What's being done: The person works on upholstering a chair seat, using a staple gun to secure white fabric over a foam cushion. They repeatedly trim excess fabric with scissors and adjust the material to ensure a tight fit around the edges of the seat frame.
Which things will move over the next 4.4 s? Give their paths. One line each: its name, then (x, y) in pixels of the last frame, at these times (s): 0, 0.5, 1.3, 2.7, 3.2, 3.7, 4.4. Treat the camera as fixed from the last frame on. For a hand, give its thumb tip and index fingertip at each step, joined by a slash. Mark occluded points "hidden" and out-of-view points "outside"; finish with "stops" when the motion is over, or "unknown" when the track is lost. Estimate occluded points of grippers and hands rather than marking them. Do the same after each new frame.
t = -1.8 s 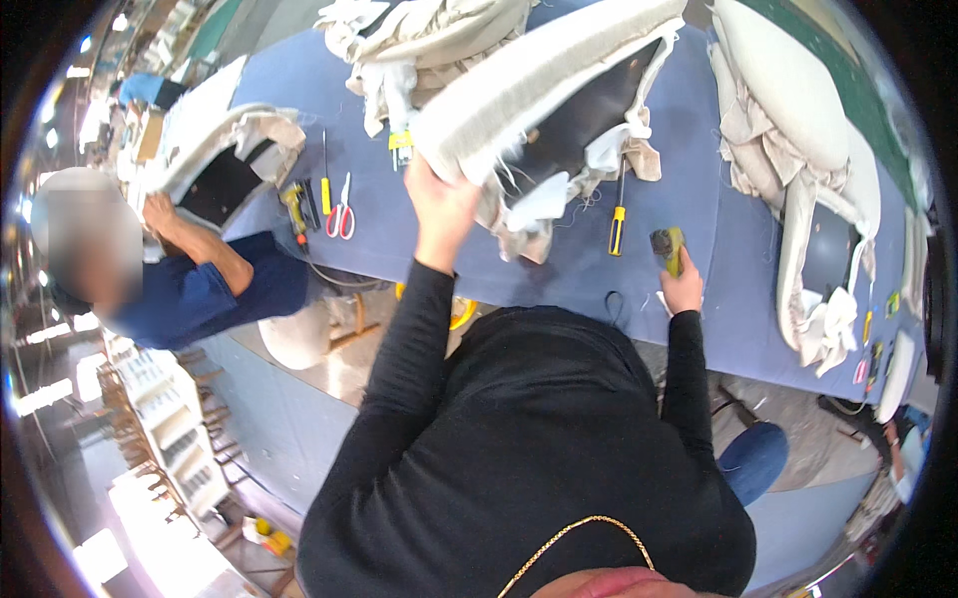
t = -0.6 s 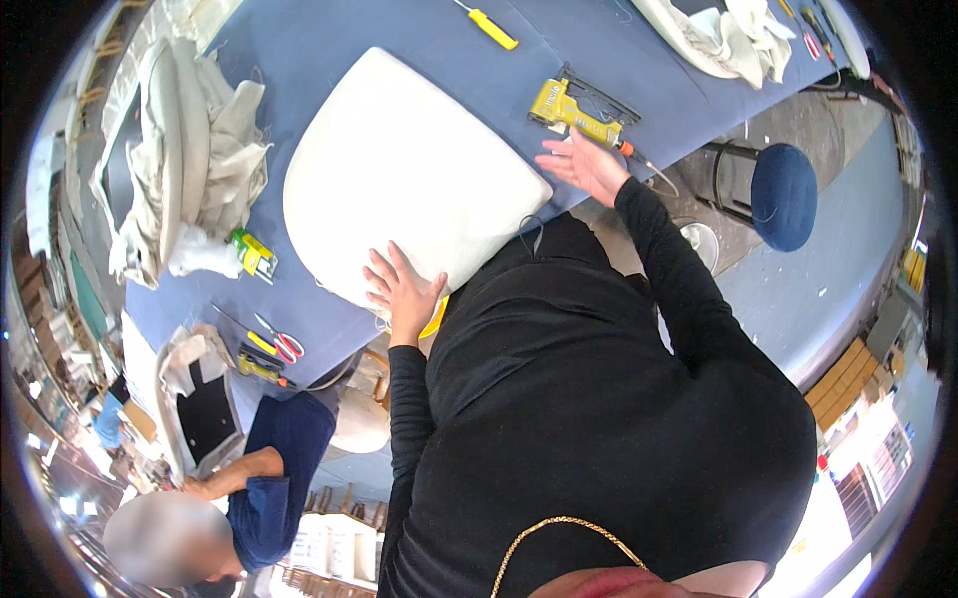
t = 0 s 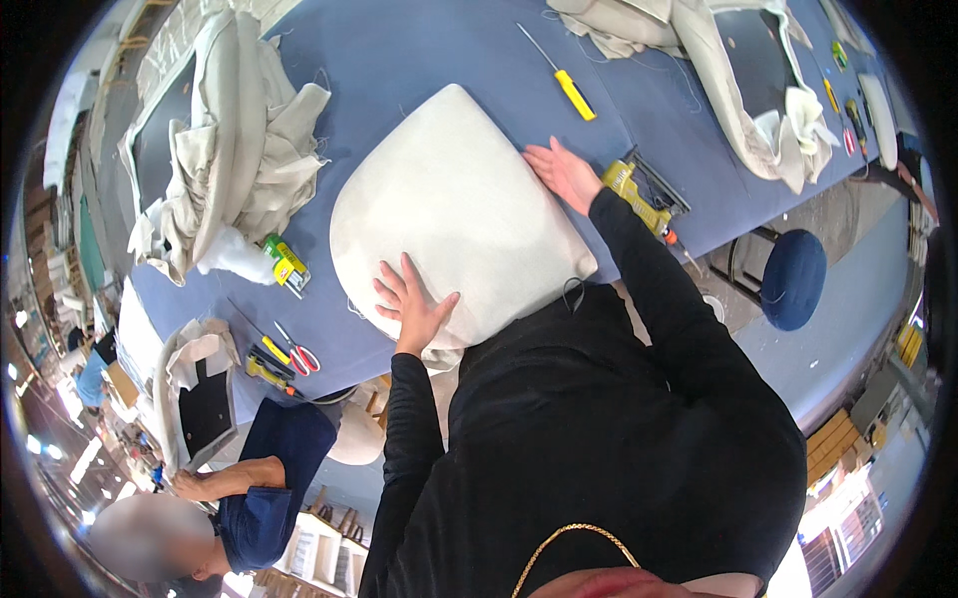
white upholstered chair seat: (454, 224) (447, 227) (373, 245) (392, 319) (380, 310) (381, 324) (374, 329)
yellow pneumatic staple gun: (638, 193) (638, 193) (638, 193) (413, 386) (414, 363) (446, 378) (407, 396)
left hand: (460, 298)/(402, 257) (383, 308)/(378, 307) (311, 293)/(280, 203) (322, 276)/(237, 208) (340, 273)/(269, 181) (338, 280)/(271, 211) (330, 314)/(264, 222)
right hand: (553, 136)/(526, 150) (556, 156)/(540, 167) (504, 239)/(482, 199) (405, 313)/(358, 264) (413, 296)/(370, 246) (423, 305)/(390, 255) (405, 325)/(365, 287)

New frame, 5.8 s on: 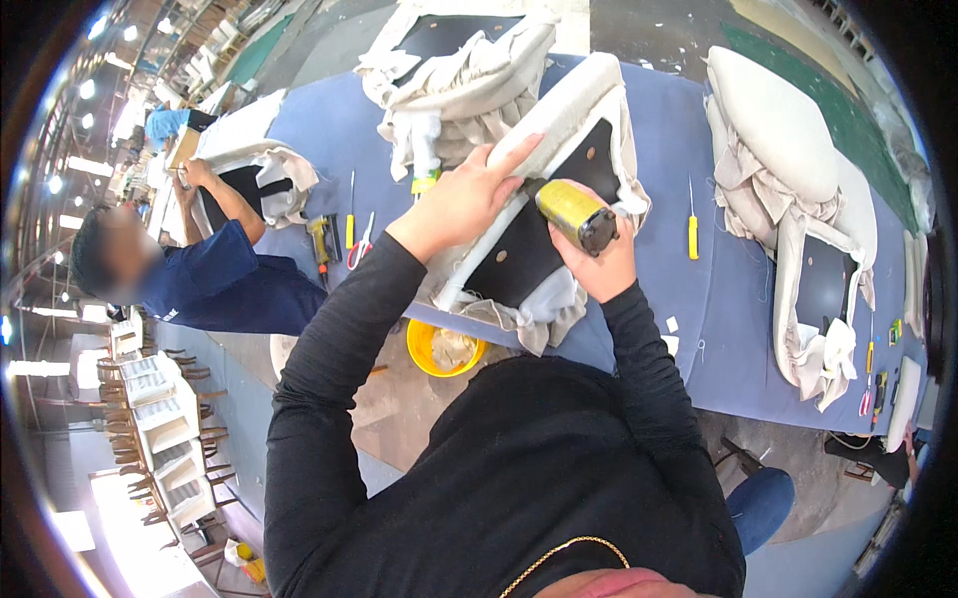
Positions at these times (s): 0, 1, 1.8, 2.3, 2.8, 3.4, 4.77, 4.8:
white upholstered chair seat: (539, 209) (535, 201) (554, 198) (538, 198) (538, 193) (530, 197) (521, 211) (521, 213)
yellow pneumatic staple gun: (573, 214) (578, 254) (550, 285) (537, 254) (519, 257) (518, 258) (486, 297) (484, 300)
left hand: (516, 184)/(532, 133) (481, 185)/(492, 192) (482, 243)/(495, 183) (459, 222)/(459, 171) (454, 226)/(462, 172) (433, 216)/(436, 188) (426, 258)/(430, 207) (426, 258)/(429, 208)
right hand: (555, 226)/(561, 187) (558, 272)/(552, 236) (535, 316)/(535, 246) (524, 285)/(517, 227) (507, 292)/(500, 230) (508, 292)/(504, 229) (479, 329)/(471, 266) (477, 332)/(469, 268)

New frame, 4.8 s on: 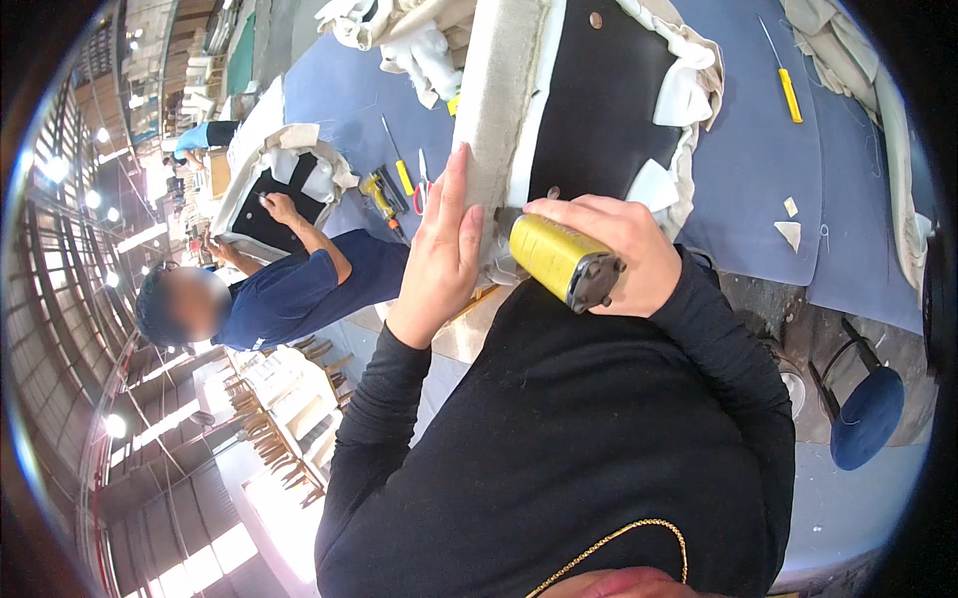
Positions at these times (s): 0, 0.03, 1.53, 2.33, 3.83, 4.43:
white upholstered chair seat: (576, 112) (578, 114) (780, 201) (649, 141) (637, 132) (684, 99)
yellow pneumatic staple gun: (561, 260) (559, 265) hidden (800, 212) stops
left hand: (475, 212)/(454, 148) (475, 211)/(455, 148) (653, 164)/(670, 175) (576, 226)/(569, 216) (569, 151)/(550, 118) (564, 157)/(596, 154)

